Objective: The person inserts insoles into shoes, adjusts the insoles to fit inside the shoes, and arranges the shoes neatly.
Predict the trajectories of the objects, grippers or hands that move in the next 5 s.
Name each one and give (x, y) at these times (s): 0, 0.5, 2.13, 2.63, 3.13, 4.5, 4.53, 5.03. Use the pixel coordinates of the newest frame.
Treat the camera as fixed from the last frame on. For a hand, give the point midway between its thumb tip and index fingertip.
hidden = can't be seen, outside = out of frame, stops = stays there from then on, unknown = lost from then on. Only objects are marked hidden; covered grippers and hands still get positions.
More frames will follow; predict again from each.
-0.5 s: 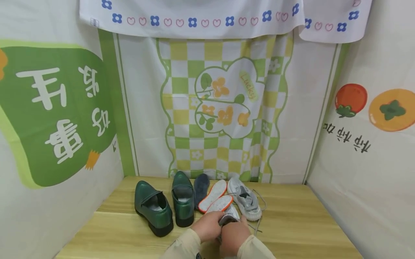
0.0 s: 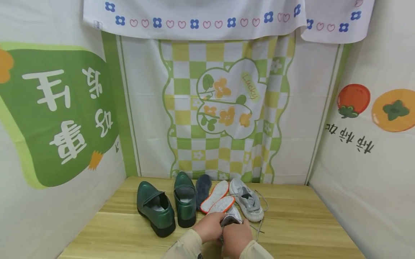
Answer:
right hand: (220, 243) (220, 242) (222, 241) (216, 242) (211, 237) unknown

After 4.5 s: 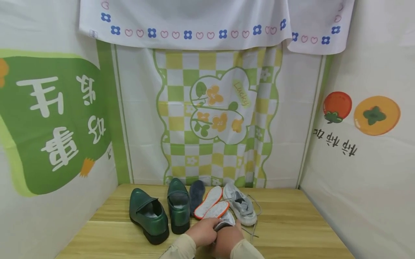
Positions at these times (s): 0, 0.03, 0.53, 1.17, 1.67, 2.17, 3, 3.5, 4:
gray knit sneaker: (226, 224) (225, 224) (225, 226) (226, 227) (226, 226) (226, 236) (280, 210) (293, 216) hidden
left hand: (214, 227) (215, 228) (215, 227) (215, 226) (215, 228) (215, 227) (191, 209) (181, 208) (183, 209)

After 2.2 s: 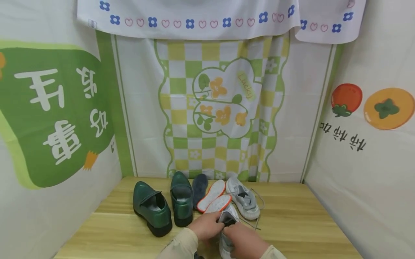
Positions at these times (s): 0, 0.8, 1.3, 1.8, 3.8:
gray knit sneaker: (228, 230) (284, 206) (297, 212) hidden (299, 213)
gray knit sneaker: (244, 199) (244, 199) (244, 199) (244, 199) (240, 214)
left hand: (218, 222) (194, 204) (184, 202) (186, 204) (219, 222)
right hand: (225, 244) (281, 221) (293, 218) unknown

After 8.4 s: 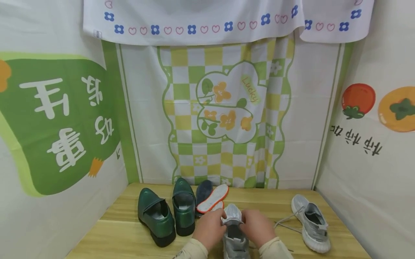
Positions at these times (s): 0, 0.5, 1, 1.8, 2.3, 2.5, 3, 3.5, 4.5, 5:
left hand: (220, 220) (226, 229) (223, 233) (220, 233) (219, 230) (220, 230) (222, 231) (222, 231) (221, 222) (199, 197)
right hand: (236, 222) (234, 226) (235, 234) (232, 236) (232, 233) (233, 233) (239, 234) (237, 234) (239, 232) (235, 229)

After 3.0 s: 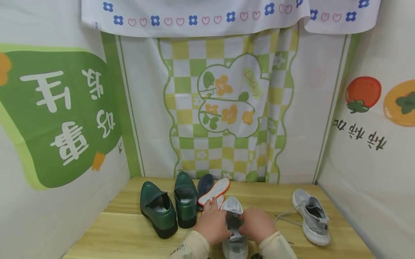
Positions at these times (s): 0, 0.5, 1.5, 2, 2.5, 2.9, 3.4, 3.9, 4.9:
dark blue insole: (205, 186) (205, 186) (205, 186) (206, 182) (206, 183) (207, 185) (208, 184) (202, 171) (245, 223)
left hand: (224, 224) (223, 224) (223, 216) (201, 191) (199, 196) (200, 205) (198, 198) (196, 162) (227, 212)
right hand: (240, 228) (238, 228) (240, 226) (236, 222) (236, 222) (236, 224) (237, 225) (234, 221) (243, 216)

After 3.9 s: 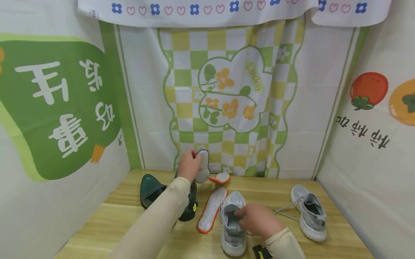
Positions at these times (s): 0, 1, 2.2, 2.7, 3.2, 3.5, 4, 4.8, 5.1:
gray knit sneaker: (233, 224) (233, 226) (235, 215) (235, 215) (235, 217) (235, 217) (236, 219) stops
dark blue insole: (202, 166) (243, 220) (233, 235) (233, 233) (236, 232) stops
left hand: (195, 157) (225, 208) (221, 219) (222, 218) (223, 222) (222, 221) (223, 221) (227, 217) (227, 218)
right hand: (232, 216) (241, 213) (239, 221) stops

